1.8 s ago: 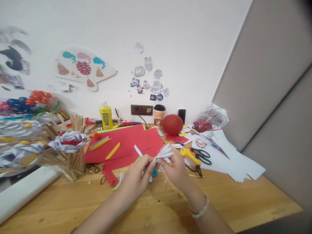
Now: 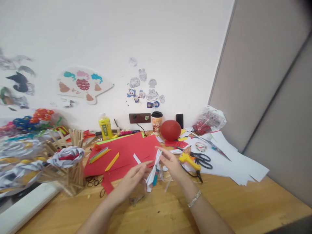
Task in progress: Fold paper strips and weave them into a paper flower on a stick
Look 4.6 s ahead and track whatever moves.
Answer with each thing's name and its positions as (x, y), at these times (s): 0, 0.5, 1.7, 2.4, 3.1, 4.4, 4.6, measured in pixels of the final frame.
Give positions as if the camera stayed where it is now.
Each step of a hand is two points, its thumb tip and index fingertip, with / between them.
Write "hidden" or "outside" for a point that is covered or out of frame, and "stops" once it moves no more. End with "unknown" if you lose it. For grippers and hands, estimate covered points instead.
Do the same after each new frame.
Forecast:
white folded paper flower: (155, 167) (151, 166) (152, 168) (150, 168) (150, 169) (144, 164) (145, 165)
left hand: (151, 167)/(156, 167) (152, 168)/(151, 163) (150, 177)/(153, 160) (147, 173)/(150, 169) (147, 172)/(149, 171) (148, 166)/(150, 164) (149, 168)/(150, 166)
right hand: (159, 156)/(156, 147) (154, 164)/(151, 153) (156, 175)/(155, 170) (152, 172)/(153, 171) (152, 170)/(153, 170) unknown

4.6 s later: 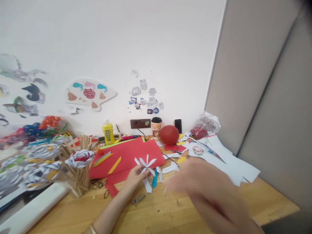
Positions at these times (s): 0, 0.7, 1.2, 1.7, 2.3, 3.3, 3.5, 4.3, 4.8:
white folded paper flower: (147, 167) (152, 169) (152, 168) (152, 168) (152, 169) (153, 185) (152, 186) stops
left hand: (151, 169)/(151, 168) (150, 173)/(152, 166) (149, 174)/(152, 169) (148, 173)/(151, 171) (149, 174)/(152, 170) (154, 176)/(150, 177) (154, 177)/(149, 177) (152, 179)/(147, 178) (152, 178)/(146, 178)
right hand: (190, 189)/(180, 188) (154, 167)/(153, 167) (155, 168)/(154, 168) (156, 169)/(153, 168) (155, 170)/(152, 170) (152, 176)/(155, 173) (152, 176)/(154, 174) (151, 176)/(153, 175) (151, 176)/(154, 177)

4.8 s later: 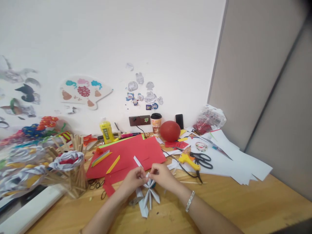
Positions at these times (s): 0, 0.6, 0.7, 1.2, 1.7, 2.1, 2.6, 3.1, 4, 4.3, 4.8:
white folded paper flower: (149, 188) (150, 187) (150, 187) (148, 187) (149, 183) (146, 183) (146, 184) (148, 182) (148, 174) (147, 173) (145, 172)
left hand: (150, 178)/(145, 178) (150, 180)/(146, 180) (150, 181)/(146, 180) (148, 176)/(147, 180) (147, 171)/(148, 171) (147, 169)/(146, 174) (148, 170)/(146, 175) (148, 171)/(147, 173) (150, 176)/(150, 171) (150, 175)/(150, 171) (149, 173)/(148, 168)
right hand: (150, 176)/(153, 177) (152, 178)/(152, 175) (152, 179)/(153, 176) (151, 178)/(151, 177) (152, 175)/(151, 177) (150, 176)/(147, 179) (149, 176)/(147, 180) (149, 174)/(148, 179) (151, 171)/(149, 176) (151, 172)/(147, 175) (152, 175)/(145, 167)

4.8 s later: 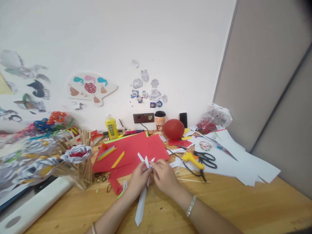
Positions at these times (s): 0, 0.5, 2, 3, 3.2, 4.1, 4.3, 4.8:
white folded paper flower: (149, 168) (153, 166) (152, 167) (152, 182) stops
left hand: (152, 169)/(152, 164) (153, 171)/(158, 163) (150, 168)/(151, 166) (156, 176)/(151, 172) (156, 176)/(151, 172) (156, 175)/(151, 172) (154, 168)/(151, 170) (154, 169)/(151, 172)
right hand: (156, 171)/(149, 164) (157, 164)/(155, 161) (155, 165)/(154, 165) (154, 174)/(155, 172) (152, 172)/(156, 171) (153, 174)/(155, 171) (152, 171)/(155, 170) (152, 171)/(155, 171)

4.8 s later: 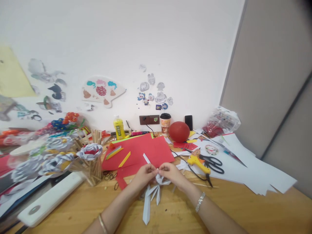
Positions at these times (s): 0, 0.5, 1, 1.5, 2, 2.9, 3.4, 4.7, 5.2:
white folded paper flower: (158, 184) (158, 184) (158, 181) (158, 182) (158, 182) (155, 181) (152, 179) (152, 178) (150, 175)
left hand: (160, 171)/(156, 173) (160, 172)/(157, 174) (157, 174)/(156, 175) (158, 177)/(156, 175) (157, 178)/(157, 176) (158, 170)/(157, 172) (155, 167)/(151, 169) (156, 167)/(151, 169) (155, 166)/(149, 167)
right hand: (157, 172)/(160, 172) (157, 174)/(161, 172) (160, 174)/(161, 173) (160, 175)/(161, 172) (159, 175)/(161, 176) (158, 172)/(158, 175) (155, 175)/(153, 179) (155, 182)/(151, 171) (153, 184)/(150, 169)

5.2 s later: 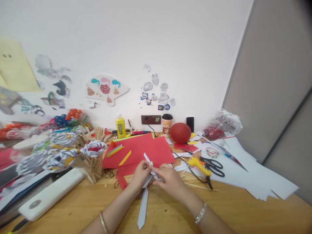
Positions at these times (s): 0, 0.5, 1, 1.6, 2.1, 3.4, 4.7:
white folded paper flower: (151, 174) (152, 174) (154, 173) (156, 177) (157, 176) (159, 172) (158, 184)
left hand: (156, 165)/(150, 166) (154, 163)/(152, 166) (156, 165)/(154, 163) (157, 166)/(155, 167) (157, 169)/(157, 168) (157, 168)/(158, 167) (159, 174)/(157, 175)
right hand: (154, 183)/(151, 168) (158, 178)/(153, 169) (160, 168)/(156, 166) (158, 169)/(158, 167) (159, 170)/(159, 168) (161, 168)/(162, 168) (159, 175)/(160, 174)

